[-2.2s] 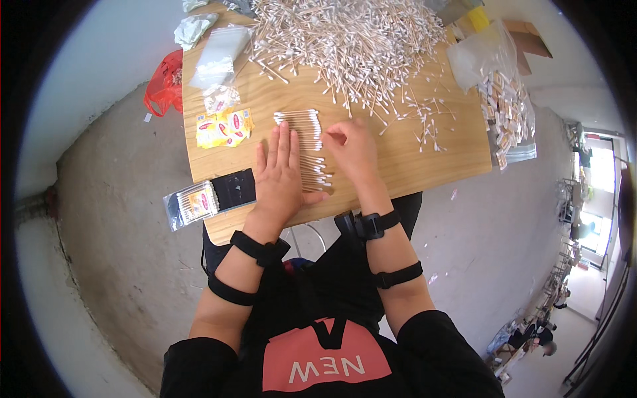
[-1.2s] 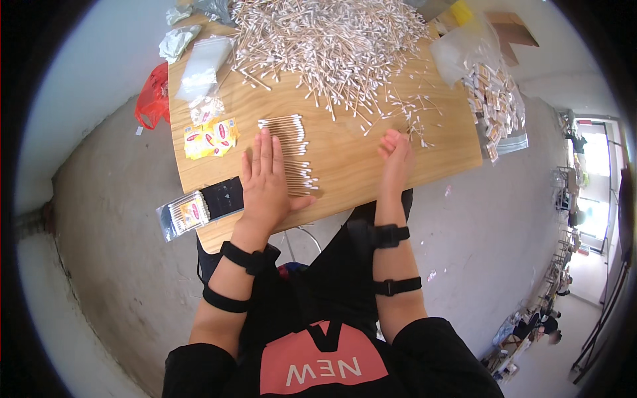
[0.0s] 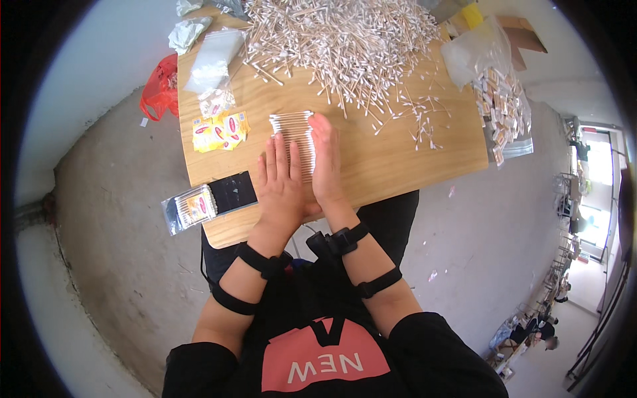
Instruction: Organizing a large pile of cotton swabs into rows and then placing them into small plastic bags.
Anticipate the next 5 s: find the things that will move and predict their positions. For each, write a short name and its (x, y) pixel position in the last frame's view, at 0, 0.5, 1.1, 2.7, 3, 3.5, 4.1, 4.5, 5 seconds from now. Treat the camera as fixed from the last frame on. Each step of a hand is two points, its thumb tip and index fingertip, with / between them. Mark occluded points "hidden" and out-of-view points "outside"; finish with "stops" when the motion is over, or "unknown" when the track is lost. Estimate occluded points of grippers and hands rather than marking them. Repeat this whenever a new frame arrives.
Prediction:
clear plastic bag with yellow label: (189, 208) (189, 208) (189, 208) (189, 208) (189, 208) (189, 208) (189, 208) (189, 208) (202, 200)
row of cotton swabs: (300, 159) (303, 164) (298, 165) (302, 169) (295, 174) (254, 184) (245, 186) (236, 189) (227, 192)
left hand: (318, 201)/(292, 141) (317, 197)/(287, 131) (314, 200)/(275, 134) (320, 220)/(290, 157) (309, 215)/(282, 160) (270, 212)/(242, 171) (280, 230)/(233, 173) (209, 199)/(171, 182) (181, 189)/(191, 190)
right hand: (324, 133)/(317, 116) (340, 122)/(330, 107) (365, 121)/(344, 110) (323, 150)/(317, 141) (313, 161)/(308, 142) (265, 169)/(263, 149) (251, 154)/(245, 131) (247, 156)/(240, 138) (235, 162)/(230, 143)

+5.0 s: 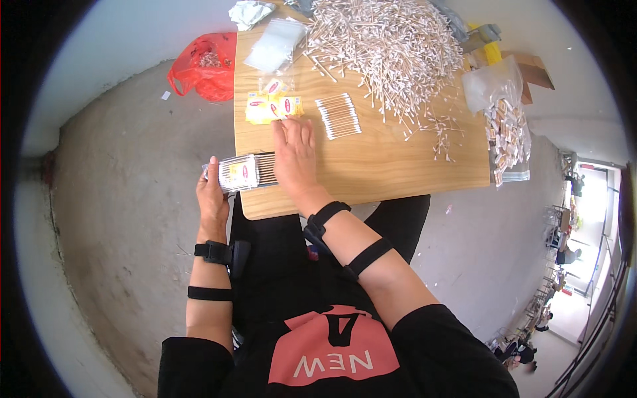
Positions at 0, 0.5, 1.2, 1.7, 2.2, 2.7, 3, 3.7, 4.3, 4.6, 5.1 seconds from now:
row of cotton swabs: (339, 120) (339, 120) (339, 120) (340, 124) (341, 147) (302, 161) (288, 163) (273, 167) (255, 171) (263, 169) hidden
left hand: (212, 159)/(222, 163) (209, 160)/(217, 164) (271, 155)/(248, 125) (351, 162)/(337, 118) (346, 187)/(335, 136) (312, 193)/(294, 148) unknown
right hand: (278, 141)/(276, 122) (280, 146)/(282, 128) (364, 151)/(351, 142) (389, 158)/(372, 150) (391, 153)/(376, 139) (320, 145)/(313, 130) (305, 139)/(306, 123) (291, 140)/(285, 120) (261, 144)/(259, 125) (283, 148)/(285, 133) (269, 146)/(265, 133)

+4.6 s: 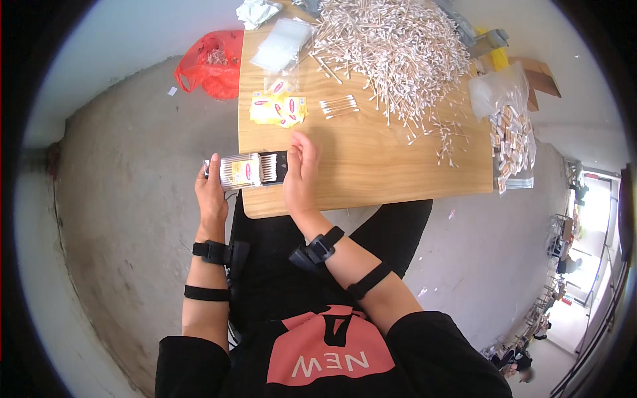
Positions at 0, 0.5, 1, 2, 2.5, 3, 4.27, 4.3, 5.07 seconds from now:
clear plastic bag with yellow label: (237, 171) (240, 171) (237, 172) (182, 178) (269, 183) (322, 184) (346, 195) (346, 197) (346, 215)
left hand: (214, 157)/(221, 161) (214, 158)/(221, 162) (205, 169)/(214, 172) (195, 170)/(195, 162) (278, 182)/(282, 173) (327, 179)/(330, 170) (337, 186)/(334, 181) (336, 186)/(334, 181) (341, 203)/(338, 198)
right hand: (288, 148)/(290, 133) (274, 146)/(271, 132) (262, 147)/(261, 133) (200, 151)/(197, 127) (303, 182)/(303, 172) (354, 187)/(359, 170) (364, 189)/(364, 182) (364, 189)/(364, 184) (354, 201)/(354, 199)

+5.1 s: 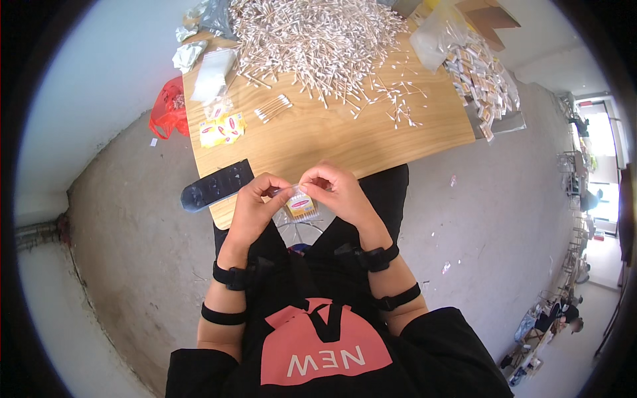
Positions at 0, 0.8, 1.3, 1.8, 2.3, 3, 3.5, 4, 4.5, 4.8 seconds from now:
clear plastic bag with yellow label: (301, 204) (298, 199) (295, 195) (325, 208) (495, 98) hidden hidden hidden hidden hidden
empty clear plastic bag: (217, 107) (217, 107) (217, 107) (217, 107) (217, 107) (217, 107) (229, 107) (252, 188) (278, 187) (288, 198)
left hand: (292, 194)/(289, 190) (290, 195)/(285, 192) (286, 199)/(281, 195) (306, 216)/(303, 212) (280, 186)/(275, 186) (250, 192)/(247, 191) (224, 195)/(221, 194) (238, 192)/(225, 175) (268, 200)/(263, 194) (277, 202)/(275, 196)
right hand: (303, 188)/(303, 186) (309, 192)/(310, 188) (302, 193)/(303, 186) (323, 216)/(328, 200) (492, 135)/(485, 130) (292, 162)/(294, 154) (232, 96)/(242, 82) (267, 178)/(269, 175) (291, 192)/(294, 188) (301, 195)/(304, 193)

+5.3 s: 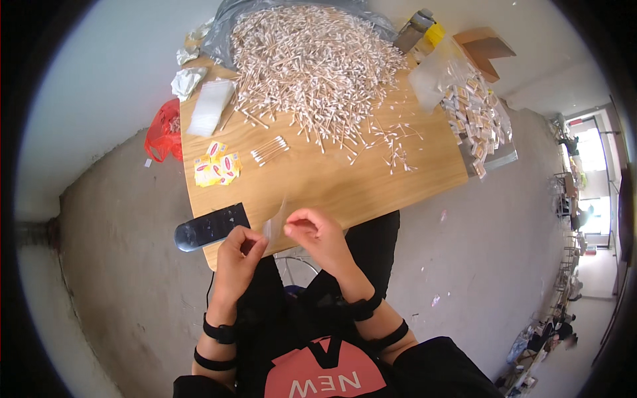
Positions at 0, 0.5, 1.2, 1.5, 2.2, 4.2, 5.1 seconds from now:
empty clear plastic bag: (274, 225) (265, 218) (268, 255) (236, 246) (181, 237) (191, 236) (191, 236)
small row of cotton swabs: (270, 150) (270, 150) (270, 150) (270, 150) (270, 150) (324, 185) (323, 186)
left hand: (266, 241)/(261, 243) (273, 242)/(269, 244) (275, 271)/(266, 228) (248, 260)/(229, 219) (188, 255)/(174, 221) (333, 202)/(319, 167) (332, 204)/(317, 172)
right hand: (287, 229)/(290, 220) (279, 234)/(273, 232) (271, 251)/(267, 245) (255, 239)/(253, 235) (284, 230)/(283, 224) (354, 161)/(357, 157) (358, 148)/(362, 142)

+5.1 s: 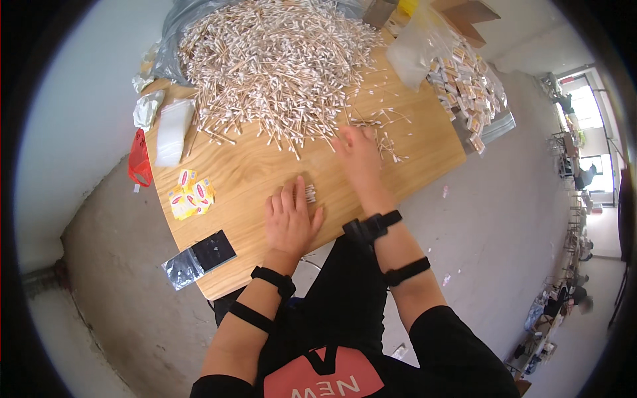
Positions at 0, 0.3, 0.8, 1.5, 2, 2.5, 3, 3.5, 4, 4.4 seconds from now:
small row of cotton swabs: (307, 195) (306, 195) (305, 196) (301, 205) (303, 205) (302, 205) (304, 204) (307, 203) (307, 210) (306, 208)
loose bunch of cotton swabs: (323, 134) (297, 148) (300, 157) (286, 160) (285, 160) (303, 159) (303, 159) (303, 159) (282, 165) (284, 178)
right hand: (341, 144)/(345, 136) (309, 159)/(309, 148) (329, 153)/(326, 147) (300, 165)/(301, 158) (296, 166)/(299, 161) (315, 162)/(315, 158) (374, 149)/(372, 140) (338, 167)/(343, 155) (297, 169)/(293, 159) (310, 172)/(299, 168)

